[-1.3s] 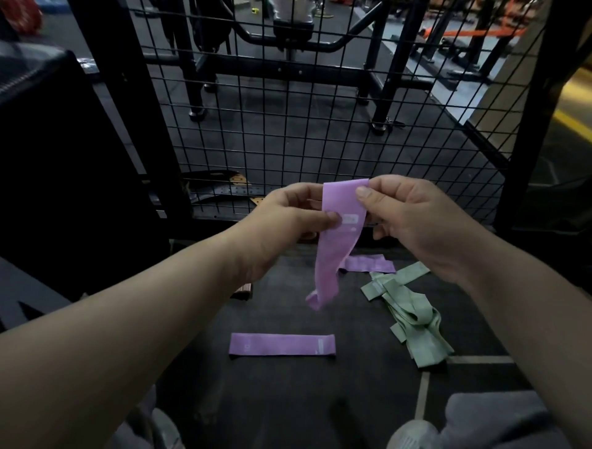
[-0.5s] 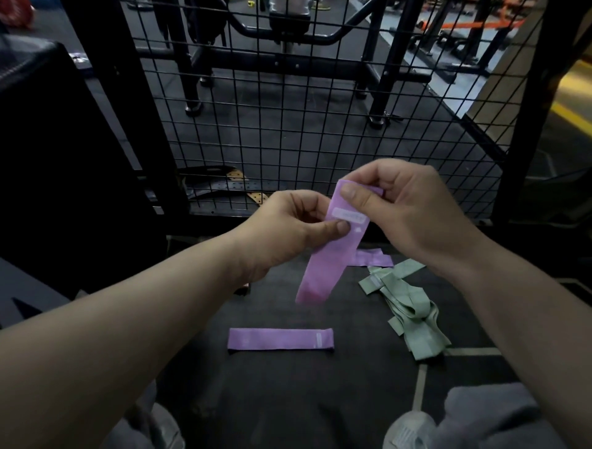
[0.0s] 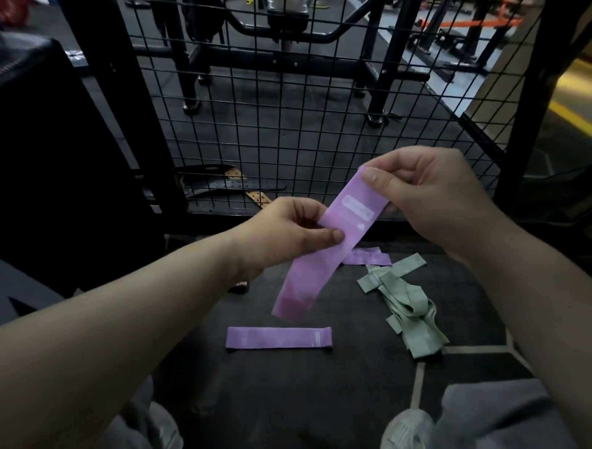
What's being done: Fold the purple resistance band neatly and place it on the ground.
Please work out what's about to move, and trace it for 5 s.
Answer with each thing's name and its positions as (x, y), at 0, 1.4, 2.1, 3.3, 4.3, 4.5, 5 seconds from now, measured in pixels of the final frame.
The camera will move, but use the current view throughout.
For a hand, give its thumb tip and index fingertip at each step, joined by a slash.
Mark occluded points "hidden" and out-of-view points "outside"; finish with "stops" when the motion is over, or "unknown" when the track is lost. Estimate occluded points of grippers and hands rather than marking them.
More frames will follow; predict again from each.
purple resistance band: (330, 245) (266, 267) (279, 335) stops
left hand: (343, 240)/(338, 237) (199, 253)/(197, 255) (233, 330)/(230, 334) (238, 336)/(244, 321) (229, 329)/(228, 330) (228, 333)/(226, 332) (240, 308)/(224, 299)
right hand: (367, 173)/(361, 172) (340, 271)/(340, 273) (329, 334)/(331, 335) (322, 339)/(319, 322) (330, 336)/(332, 338) (328, 337)/(331, 338) (325, 268)/(329, 258)

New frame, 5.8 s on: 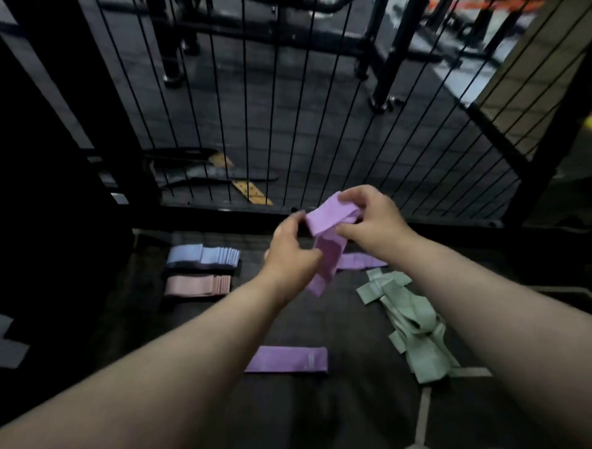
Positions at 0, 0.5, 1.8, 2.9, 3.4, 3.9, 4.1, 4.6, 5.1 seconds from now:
purple resistance band: (329, 236) (363, 274) (419, 226) (367, 313) (354, 291) (415, 243) (369, 241) (263, 350) (265, 357)
left hand: (328, 251)/(308, 214) (408, 278)/(363, 172) (293, 239)/(294, 226) (349, 286)/(349, 254) (359, 299)/(352, 298) (336, 328)/(320, 327) (267, 280)/(261, 278) (196, 333)/(199, 342) (213, 348)/(207, 353)
right hand: (340, 228)/(340, 199) (398, 181)/(359, 192) (564, 156)/(551, 148) (373, 204)/(368, 206) (419, 167)/(409, 189) (578, 126)/(571, 137) (513, 171)/(509, 189) (335, 342)/(335, 344) (322, 354)/(324, 357)

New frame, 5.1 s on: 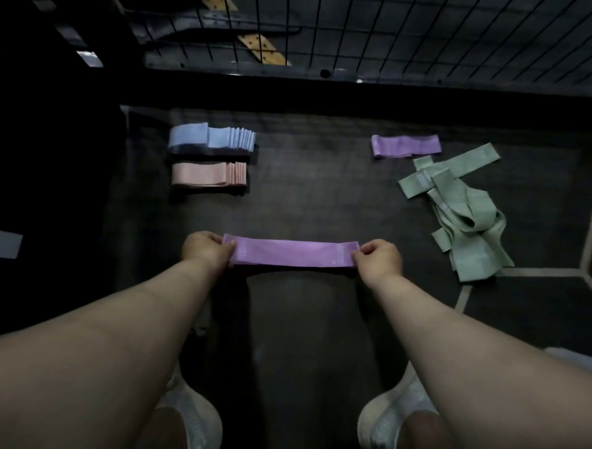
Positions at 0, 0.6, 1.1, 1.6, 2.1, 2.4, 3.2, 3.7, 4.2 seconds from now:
purple resistance band: (406, 145) (406, 145) (406, 145) (406, 145) (406, 145) (406, 145) (406, 145) (406, 145) (349, 142)
left hand: (234, 242)/(228, 247) (239, 244)/(234, 246) (246, 266)/(248, 226) (245, 257)/(248, 229) (249, 253)/(234, 223) (232, 246)/(224, 244) (234, 239)/(211, 237) (274, 225)/(266, 206) (335, 141)/(321, 106)
right hand: (355, 251)/(358, 255) (355, 251)/(360, 250) (350, 268)/(343, 232) (342, 261)/(339, 239) (350, 251)/(366, 242) (350, 252)/(361, 252) (364, 235)/(375, 230) (369, 152)/(380, 144) (358, 108)/(365, 88)

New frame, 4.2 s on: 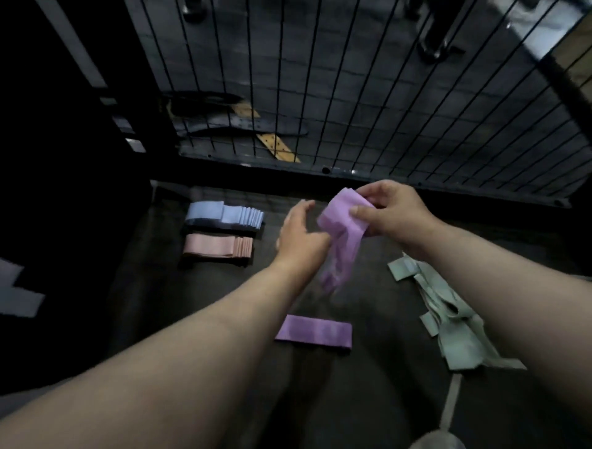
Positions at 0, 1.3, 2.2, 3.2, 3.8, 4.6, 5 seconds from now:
purple resistance band: (343, 231) (440, 208) (460, 204) (451, 264) (320, 134) (443, 315) (362, 339)
left hand: (332, 238)/(321, 206) (402, 72)/(467, 123) (491, 198)/(468, 121) (591, 339)/(552, 338) (253, 51)/(287, 7) (362, 236)/(371, 179) (430, 274)/(422, 254)
right hand: (351, 211)/(356, 196) (418, 287)/(485, 37) outside/(564, 82) outside/(572, 64) (441, 257)/(416, 239) (476, 210)/(438, 129) (520, 224)/(470, 133)

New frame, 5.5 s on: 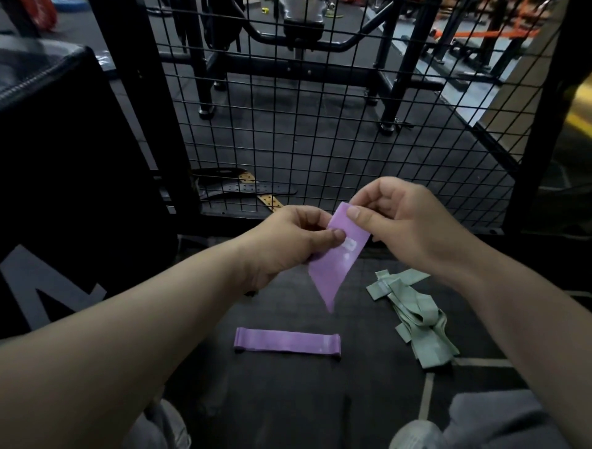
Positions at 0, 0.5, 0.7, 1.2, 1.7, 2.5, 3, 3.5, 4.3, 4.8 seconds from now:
purple resistance band: (337, 256) (331, 266) (342, 245) (346, 249) (328, 244) (289, 338) stops
left hand: (342, 237)/(342, 238) (349, 252)/(342, 244) (349, 255)/(345, 249) (335, 280)/(322, 279) (251, 264)/(246, 264) (248, 332)/(247, 331) (243, 328)/(240, 328) (264, 349)/(270, 320) (249, 330)/(238, 321) (240, 332)/(236, 333)
right hand: (347, 212)/(350, 209) (351, 208)/(351, 210) (358, 199)/(356, 201) (404, 185)/(401, 190) (412, 208)/(409, 218) (334, 331)/(335, 336) (335, 336)/(339, 338) (312, 358)/(308, 324) (335, 342)/(345, 343) (331, 342)/(340, 341)

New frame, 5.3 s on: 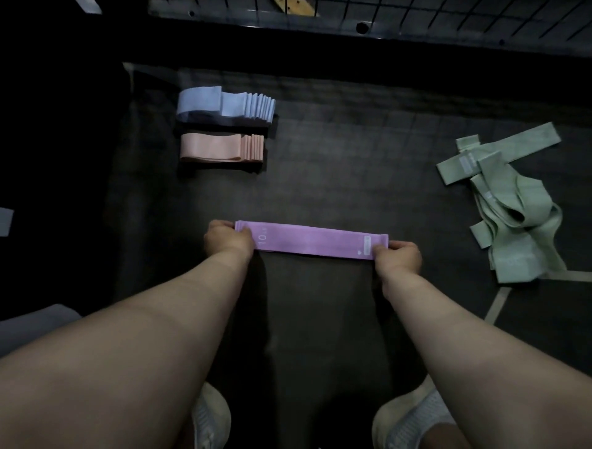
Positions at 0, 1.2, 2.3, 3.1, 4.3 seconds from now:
purple resistance band: (312, 241) (327, 243) (351, 242) (352, 245) (336, 255)
left hand: (243, 226)/(233, 225) (304, 226)/(296, 224) (371, 240)/(372, 242) (318, 249)/(325, 221) (319, 256)/(314, 248)
right hand: (374, 243)/(385, 242) (347, 250)/(346, 238) (391, 235)/(387, 251) (384, 242)/(391, 246) (345, 265)/(351, 255)

